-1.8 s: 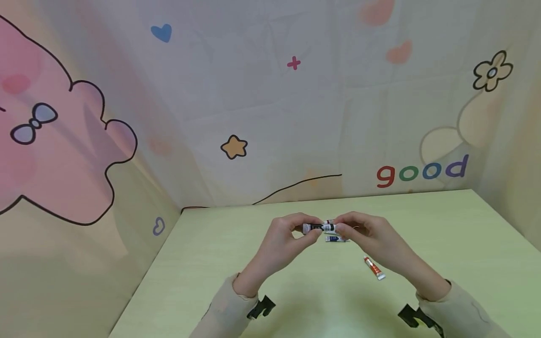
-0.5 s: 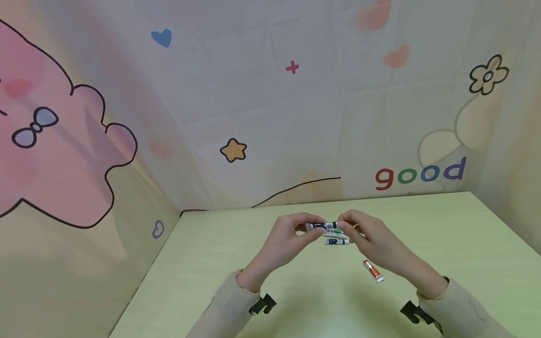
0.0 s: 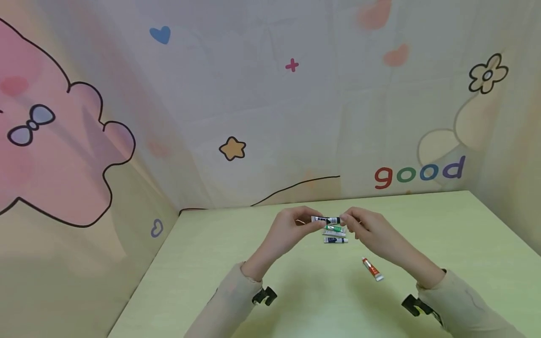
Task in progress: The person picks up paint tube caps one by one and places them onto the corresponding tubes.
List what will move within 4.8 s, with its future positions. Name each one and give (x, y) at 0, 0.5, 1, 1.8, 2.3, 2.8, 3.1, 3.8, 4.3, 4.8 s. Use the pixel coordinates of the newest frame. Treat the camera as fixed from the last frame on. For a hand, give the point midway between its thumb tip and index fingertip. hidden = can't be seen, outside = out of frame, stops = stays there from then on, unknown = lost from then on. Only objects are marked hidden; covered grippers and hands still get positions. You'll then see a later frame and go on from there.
black paint tube: (326, 220) (334, 225) (339, 238) (340, 246) stops
orange paint tube: (372, 269) (372, 269) (372, 269) (372, 269) (372, 269) (372, 269) (372, 269) (375, 268) (368, 272) (358, 238)
small white cap: hidden hidden hidden hidden hidden hidden (408, 253) (404, 260) (403, 257) (404, 225)
left hand: (323, 218) (323, 223) (327, 233) (327, 240) (328, 239) (352, 250) (361, 258) (371, 266) (365, 267) (355, 237)
right hand: (340, 219) (342, 219) (348, 235) (348, 240) (372, 225) (398, 234) (399, 241) (398, 250) (398, 249) (398, 221)

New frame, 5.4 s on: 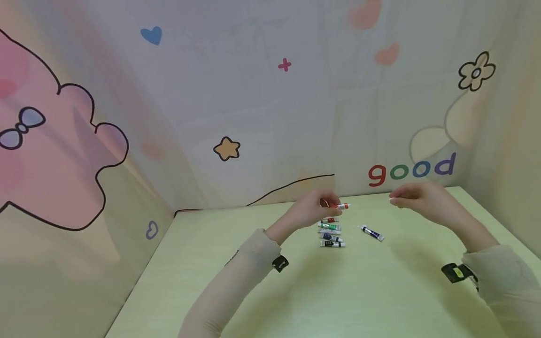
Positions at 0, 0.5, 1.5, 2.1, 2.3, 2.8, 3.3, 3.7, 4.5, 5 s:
orange paint tube: (339, 207) (328, 201) (325, 216) (326, 221) (325, 222) (326, 224) (326, 225) (326, 223) (326, 227) (326, 232)
small white cap: (390, 199) (371, 193) (342, 215) (340, 220) (340, 220) (341, 225) (341, 224) (340, 222) (340, 226) hidden
left hand: (338, 209) (330, 203) (326, 217) (327, 222) (327, 222) (328, 225) (330, 225) (327, 223) (330, 226) (326, 232)
right hand: (384, 199) (367, 194) (342, 214) (339, 219) (338, 219) (338, 223) (338, 221) (339, 221) (337, 225) (336, 229)

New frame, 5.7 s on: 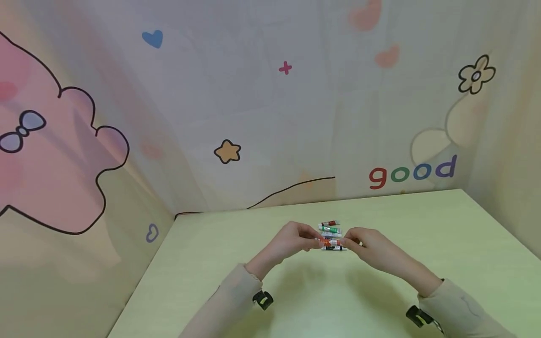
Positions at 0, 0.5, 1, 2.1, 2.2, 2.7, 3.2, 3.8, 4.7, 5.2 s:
dark purple paint tube: (371, 233) (371, 233) (371, 233) (371, 233) (371, 233) (372, 235) (381, 238) (378, 217) (354, 214) (347, 218)
small white cap: hidden hidden (359, 229) (359, 229) (359, 229) (359, 229) (359, 229) (349, 210) (330, 209) (330, 214)
left hand: (322, 238) (324, 243) (326, 246) (320, 231) (324, 229) (348, 224) (358, 227) (348, 208) (330, 209) (331, 214)
right hand: (340, 240) (342, 243) (345, 247) (375, 229) (373, 233) (374, 236) (380, 239) (376, 221) (354, 217) (348, 221)

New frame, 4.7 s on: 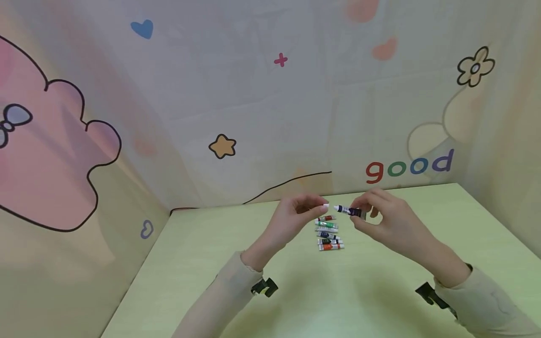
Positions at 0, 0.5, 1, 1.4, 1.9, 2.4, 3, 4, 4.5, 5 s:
dark purple paint tube: (350, 211) (343, 216) (338, 218) (338, 219) (339, 221) (337, 225) (336, 224) (334, 232) (337, 242) (334, 252)
small white cap: (326, 206) (325, 211) (323, 215) (321, 217) (323, 219) (322, 224) (321, 224) hidden hidden hidden
left hand: (326, 205) (327, 210) (324, 212) (320, 215) (324, 218) (324, 223) (322, 224) (324, 232) (325, 242) (322, 250)
right hand: (350, 213) (344, 217) (339, 219) (338, 222) (336, 221) (336, 224) (334, 223) (338, 226) (342, 235) (341, 244)

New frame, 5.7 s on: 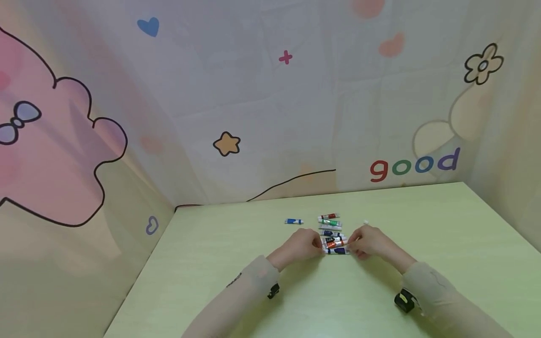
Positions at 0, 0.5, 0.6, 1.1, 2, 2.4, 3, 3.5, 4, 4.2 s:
blue paint tube: (294, 222) (294, 222) (294, 222) (294, 222) (295, 221) (294, 221) (287, 198) (281, 168) (284, 165) (286, 164)
small white cap: (366, 223) (366, 223) (366, 223) (366, 223) (365, 223) (364, 223) (365, 194) (377, 163) (377, 157) (377, 156)
left hand: (321, 246) (295, 235) (292, 232) (289, 219) (295, 220) (293, 220) (288, 197) (283, 171) (286, 167) (287, 165)
right hand: (347, 242) (366, 236) (367, 234) (368, 221) (362, 220) (362, 220) (362, 194) (372, 164) (371, 160) (371, 159)

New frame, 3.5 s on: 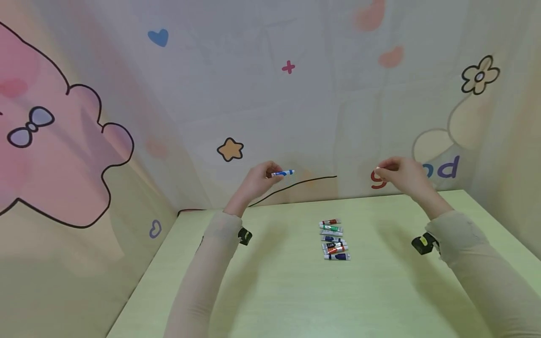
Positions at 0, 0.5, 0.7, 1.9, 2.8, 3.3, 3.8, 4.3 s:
blue paint tube: (283, 173) (286, 170) (288, 168) (289, 183) (301, 198) (306, 204) (308, 207) (309, 210)
small white cap: (377, 169) (376, 163) (376, 162) (368, 179) (344, 196) (337, 201) (331, 206) (329, 210)
left hand: (285, 175) (288, 171) (289, 170) (290, 183) (300, 199) (305, 204) (307, 207) (309, 209)
right hand: (372, 170) (371, 166) (371, 165) (364, 180) (343, 197) (336, 203) (330, 208) (328, 211)

